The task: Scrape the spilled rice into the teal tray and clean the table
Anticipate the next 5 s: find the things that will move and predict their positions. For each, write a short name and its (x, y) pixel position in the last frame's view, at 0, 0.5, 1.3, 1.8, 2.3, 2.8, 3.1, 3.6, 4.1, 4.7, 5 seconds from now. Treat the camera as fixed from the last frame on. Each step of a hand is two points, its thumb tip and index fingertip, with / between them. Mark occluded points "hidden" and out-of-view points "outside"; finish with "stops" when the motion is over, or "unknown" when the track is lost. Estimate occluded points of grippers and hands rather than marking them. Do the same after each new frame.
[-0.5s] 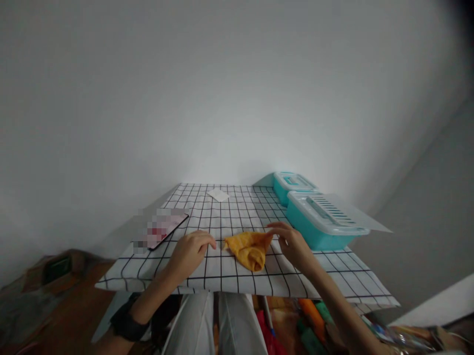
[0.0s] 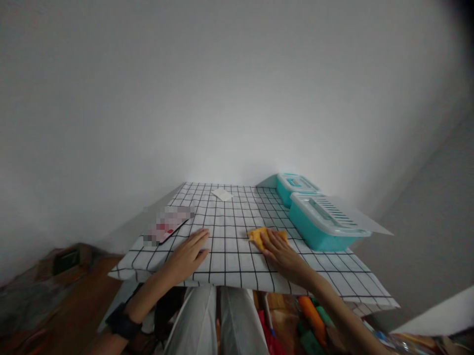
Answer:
yellow cloth: (267, 238) (219, 241) (274, 243) (284, 233) (288, 238) stops
left hand: (207, 249)/(211, 235) (198, 243)/(206, 231) (201, 244)/(205, 233) (203, 248)/(207, 231) (201, 252)/(207, 230) (205, 250)/(208, 231) (207, 254)/(211, 232) (209, 249)/(214, 240) (208, 241)/(216, 238) (210, 233)/(215, 241) (207, 238)/(215, 246)
right hand: (266, 252)/(257, 238) (212, 259)/(206, 241) (273, 257)/(265, 240) (281, 244)/(275, 232) (258, 230)/(241, 223) (255, 231)/(235, 224) (243, 239)/(225, 229) (276, 215)/(271, 216) unknown

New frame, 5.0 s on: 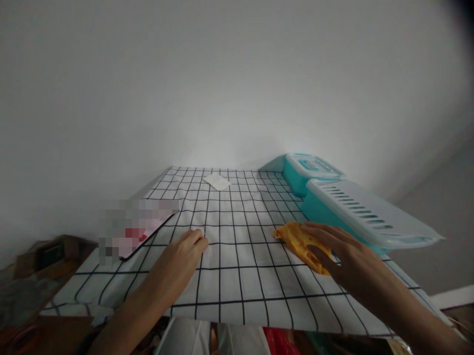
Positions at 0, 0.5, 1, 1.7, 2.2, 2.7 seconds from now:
left hand: (194, 247)/(207, 256) (189, 229)/(194, 227) (173, 231)/(176, 227) unknown
right hand: (311, 243)/(299, 232) (234, 234)/(226, 234) (211, 230)/(208, 233) (209, 234)/(207, 238) (191, 230)/(182, 237) (205, 228)/(199, 231)

